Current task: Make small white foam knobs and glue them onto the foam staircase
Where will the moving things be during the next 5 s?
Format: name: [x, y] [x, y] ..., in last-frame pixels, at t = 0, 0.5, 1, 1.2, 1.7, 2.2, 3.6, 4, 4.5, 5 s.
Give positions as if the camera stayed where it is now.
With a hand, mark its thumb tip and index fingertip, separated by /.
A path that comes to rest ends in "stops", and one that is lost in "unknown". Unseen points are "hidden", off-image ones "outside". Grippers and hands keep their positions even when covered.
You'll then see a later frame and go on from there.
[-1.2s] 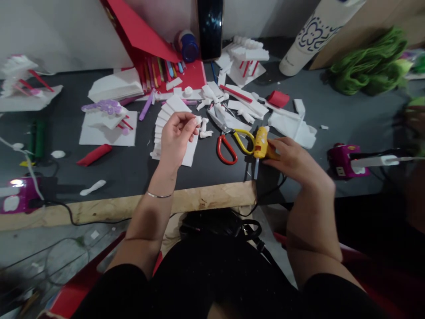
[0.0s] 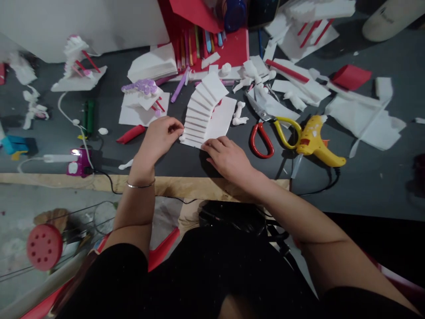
white foam staircase: [206, 113] [206, 113] [206, 113] [206, 113] [206, 113] [206, 113] [206, 113] [211, 109] [217, 105] [217, 105]
small rollable white foam strip: [182, 132] [183, 132] [183, 131] [183, 132] [181, 132] [183, 134] [183, 134] [188, 132] [202, 130] [202, 133]
left hand: [182, 134]/[183, 133] [183, 136]/[183, 136] [185, 137]/[182, 131] [183, 138]/[181, 134] [174, 132]/[183, 128] [175, 141]/[186, 135] [189, 136]/[180, 136] [191, 135]/[186, 137] [196, 137]/[205, 127] [201, 136]/[205, 136]
right hand: [209, 157]/[202, 148] [209, 157]/[201, 149] [209, 157]/[201, 148] [209, 157]/[201, 149] [209, 157]/[201, 149] [210, 158]/[203, 148] [210, 158]/[203, 148] [214, 151]/[209, 148] [231, 140]/[221, 143] [231, 140]/[221, 142]

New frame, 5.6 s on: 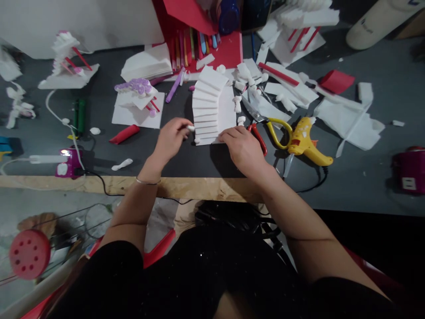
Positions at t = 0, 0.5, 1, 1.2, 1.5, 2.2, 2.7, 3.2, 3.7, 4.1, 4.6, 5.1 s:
white foam staircase: [212, 105] [194, 82] stops
small rollable white foam strip: [191, 128] [239, 135] [221, 129] [235, 126] [240, 118] [235, 130] [226, 135] [231, 136] [227, 124] [232, 122] [230, 120] [226, 122]
left hand: [185, 126]/[190, 125] [243, 135]/[236, 136] [219, 133]/[222, 130] [232, 129]/[233, 126] [251, 123]/[238, 122] [231, 120]/[225, 128] [221, 118]/[227, 111] [227, 127]/[229, 129] [223, 121]/[228, 120] [228, 116]/[229, 115] [221, 117]/[224, 116] [207, 121]/[213, 119]
right hand: [227, 140]/[217, 143] [248, 132]/[236, 134] [252, 134]/[245, 133] [243, 131]/[239, 126] [239, 123]/[240, 121] [236, 127]/[233, 130] [226, 136]/[221, 135] [232, 135]/[226, 135] [229, 119]/[230, 121] [224, 124]/[236, 121] [234, 117]/[241, 116] [241, 117]/[247, 117]

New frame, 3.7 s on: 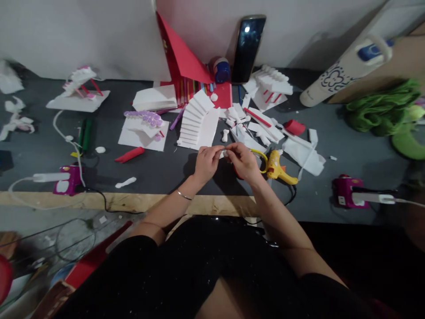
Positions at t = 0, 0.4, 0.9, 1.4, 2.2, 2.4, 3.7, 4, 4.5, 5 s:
small rollable white foam strip: [223, 153] [227, 153] [227, 152] [223, 153] [216, 159] [217, 159] [230, 150] [234, 142] [224, 150] [226, 151]
left hand: [221, 151]/[224, 149] [225, 149]/[225, 147] [220, 151]/[222, 149] [209, 152]/[213, 150] [201, 155]/[207, 153] [199, 157]/[205, 154] [231, 151]/[225, 157] [232, 145]/[226, 152] [199, 142]/[196, 150] [226, 152]/[222, 156]
right hand: [226, 151]/[225, 151] [223, 155]/[230, 152] [230, 151]/[234, 149] [234, 151]/[238, 149] [226, 161]/[225, 169] [233, 160]/[231, 167] [233, 156]/[232, 149] [234, 141]/[235, 143] [236, 141]/[239, 146] [231, 151]/[229, 150]

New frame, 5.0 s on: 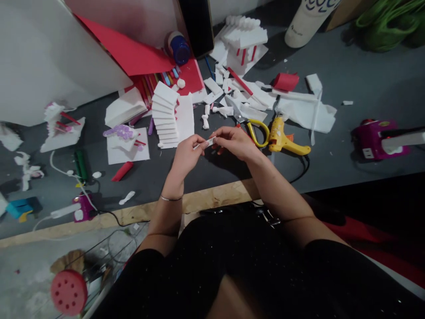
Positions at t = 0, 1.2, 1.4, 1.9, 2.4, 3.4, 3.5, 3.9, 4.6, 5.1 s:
small rollable white foam strip: [207, 143] [211, 155] [212, 155] [208, 156] [204, 157] [203, 158] [203, 158] [201, 159] [215, 153] [218, 153]
left hand: [207, 143]/[205, 148] [203, 156]/[207, 156] [203, 157]/[206, 158] [195, 159]/[195, 162] [187, 165]/[190, 166] [183, 169]/[188, 169] [183, 170]/[188, 169] [180, 172]/[184, 170] [211, 161]/[216, 154] [213, 162]/[217, 154]
right hand: [210, 142]/[210, 140] [219, 150]/[218, 156] [219, 154]/[218, 158] [221, 154]/[216, 157] [222, 155]/[218, 157] [223, 155]/[218, 157] [223, 155]/[218, 156] [222, 156]/[217, 157] [223, 155]/[217, 156] [224, 150]/[220, 149]

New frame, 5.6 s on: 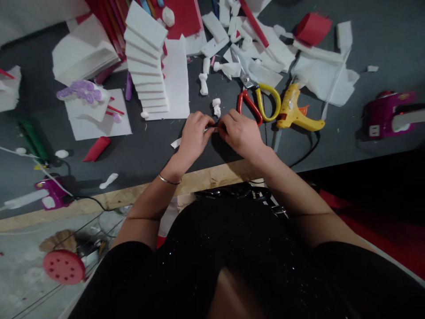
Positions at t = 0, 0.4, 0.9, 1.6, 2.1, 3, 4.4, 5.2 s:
small rollable white foam strip: [214, 127] [215, 123] [213, 122] [203, 136] [202, 134] [204, 134] [196, 113] [200, 115]
left hand: [214, 128]/[213, 128] [212, 124]/[211, 126] [215, 121]/[211, 123] [209, 117]/[207, 127] [210, 117]/[208, 123] [214, 121]/[207, 127] [202, 112]/[196, 117] [207, 118]/[201, 122]
right hand: [219, 126]/[219, 129] [216, 124]/[217, 122] [210, 118]/[214, 124] [212, 121]/[205, 126] [213, 123]/[206, 122] [214, 122]/[216, 127] [195, 110]/[200, 113] [201, 114]/[205, 114]

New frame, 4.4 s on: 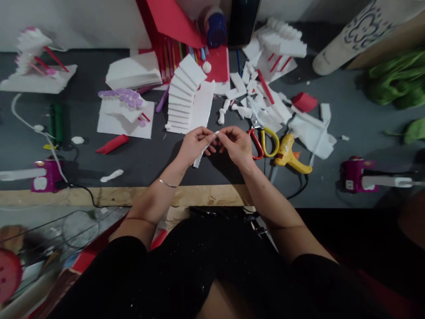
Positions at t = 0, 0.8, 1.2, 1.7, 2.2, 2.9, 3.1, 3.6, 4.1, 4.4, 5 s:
left hand: [218, 135]/[212, 138] [223, 141]/[216, 143] [219, 141]/[218, 142] [218, 137]/[215, 136] [221, 138]/[214, 142] [224, 142]/[217, 143] [222, 144]/[219, 143] [217, 137]/[215, 137] [219, 138]/[216, 141] [223, 140]/[217, 140] [224, 141]/[219, 141]
right hand: [215, 133]/[217, 136] [219, 136]/[221, 137] [220, 139]/[220, 142] [220, 140]/[215, 136] [219, 139]/[220, 139] [223, 139]/[224, 143] [223, 140]/[223, 145] [219, 143]/[213, 142] [220, 140]/[219, 139] [225, 137]/[224, 139] [222, 141]/[221, 146]

